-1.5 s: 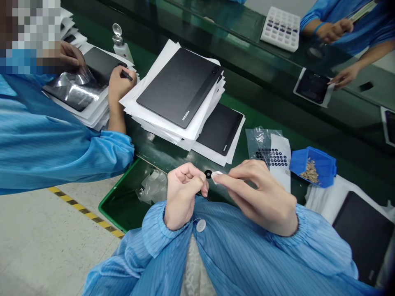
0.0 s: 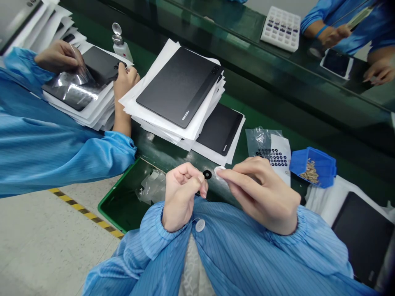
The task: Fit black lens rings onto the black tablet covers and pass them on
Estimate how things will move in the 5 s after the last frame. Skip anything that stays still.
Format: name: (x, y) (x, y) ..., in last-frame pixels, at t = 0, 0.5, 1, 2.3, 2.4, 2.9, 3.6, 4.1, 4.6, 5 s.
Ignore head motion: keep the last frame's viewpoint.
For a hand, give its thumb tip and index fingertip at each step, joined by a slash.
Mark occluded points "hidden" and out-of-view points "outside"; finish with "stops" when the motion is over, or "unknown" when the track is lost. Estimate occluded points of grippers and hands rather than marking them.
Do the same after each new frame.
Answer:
white cleaning wipe: (220, 172) (218, 173) (213, 176) (216, 176) stops
right hand: (229, 176)/(219, 174) (227, 177)/(218, 174) (226, 178)/(213, 180) (227, 179)/(215, 179) (228, 179)/(215, 179) (227, 180)/(215, 180) (226, 179)/(213, 177) (226, 177)/(215, 177) stops

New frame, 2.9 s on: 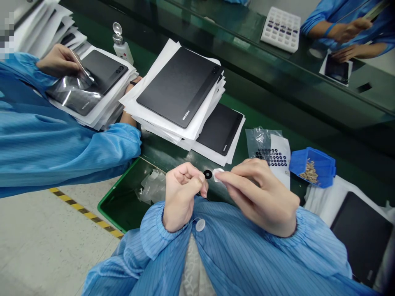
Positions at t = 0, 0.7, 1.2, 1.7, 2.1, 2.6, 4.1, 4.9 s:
black lens ring: (208, 174) (209, 177) (209, 175) (208, 175) (208, 174) (206, 172) (179, 182) (134, 179)
white cleaning wipe: (218, 173) (217, 171) (218, 171) (218, 171) (218, 171) (217, 170) (189, 107) (107, 44)
left hand: (207, 176)/(201, 186) (209, 179)/(203, 186) (207, 177)/(202, 185) (207, 175)/(203, 185) (207, 175)/(202, 185) (204, 174)/(201, 182) (179, 181)/(170, 190) (130, 178)/(130, 188)
right hand: (228, 178)/(216, 178) (228, 177)/(215, 176) (227, 176)/(216, 176) (227, 176)/(218, 173) (227, 176)/(218, 174) (226, 176)/(216, 173) (189, 102)/(180, 104) (82, 31)/(91, 38)

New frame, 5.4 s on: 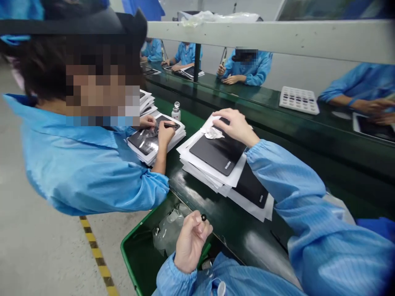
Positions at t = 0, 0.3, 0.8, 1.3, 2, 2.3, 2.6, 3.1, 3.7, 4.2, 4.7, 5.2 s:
black lens ring: (204, 218) (274, 231) outside outside outside outside outside stops
left hand: (204, 216)/(197, 225) (274, 232)/(259, 234) outside outside outside outside outside outside outside stops
right hand: (216, 125)/(213, 121) (296, 203)/(287, 202) outside outside outside outside outside outside outside outside outside outside

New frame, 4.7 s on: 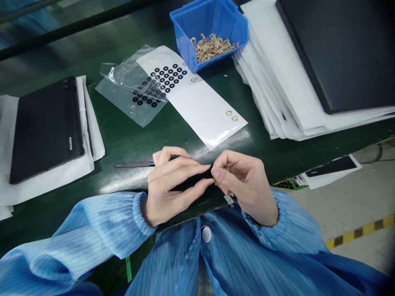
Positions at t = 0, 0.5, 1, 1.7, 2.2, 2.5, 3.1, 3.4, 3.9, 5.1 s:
black lens ring: (212, 172) (211, 171) (211, 172) (210, 178) (216, 175) (228, 148) (207, 116) (200, 108) (211, 103) (204, 110)
black tablet cover: (347, 41) (347, 41) (347, 41) (347, 41) (354, 49) (385, 35) outside outside (285, 207) (279, 209)
left hand: (212, 178)/(211, 171) (212, 177)/(211, 171) (211, 178)/(212, 171) (207, 180)/(212, 179) (215, 179)/(221, 176) (232, 154)/(230, 149) (212, 119)/(206, 117) (205, 112)/(201, 108) (211, 115)/(216, 96) (204, 118)/(215, 99)
right hand: (209, 173)/(217, 179) (208, 174)/(217, 179) (207, 174)/(218, 179) outside outside outside outside unknown

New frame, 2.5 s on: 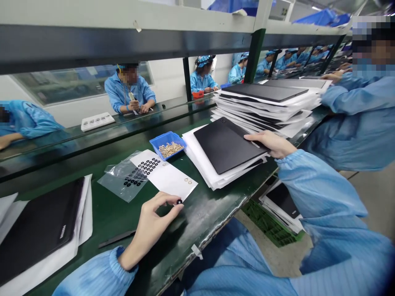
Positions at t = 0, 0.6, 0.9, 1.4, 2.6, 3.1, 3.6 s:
black lens ring: (179, 201) (166, 187) (162, 184) stops
black tablet cover: (228, 144) (235, 144) (242, 141) (213, 231) (211, 234) stops
left hand: (181, 204)/(181, 202) (167, 188)/(167, 187) (163, 185)/(163, 183) (162, 187)/(163, 180) (163, 188)/(167, 179) (166, 187)/(166, 176) (166, 185)/(166, 179)
right hand: (243, 138)/(247, 144) (251, 135)/(255, 138) (259, 133)/(261, 136) (225, 190)/(221, 196) (221, 193)/(220, 201) stops

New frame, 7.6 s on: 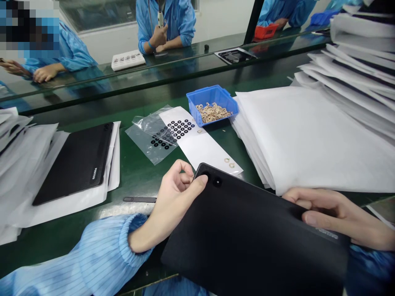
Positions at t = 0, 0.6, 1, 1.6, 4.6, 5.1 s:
left hand: (209, 173)/(191, 179) (200, 167)/(190, 180) (204, 170)/(190, 181) (207, 176)/(191, 181) unknown

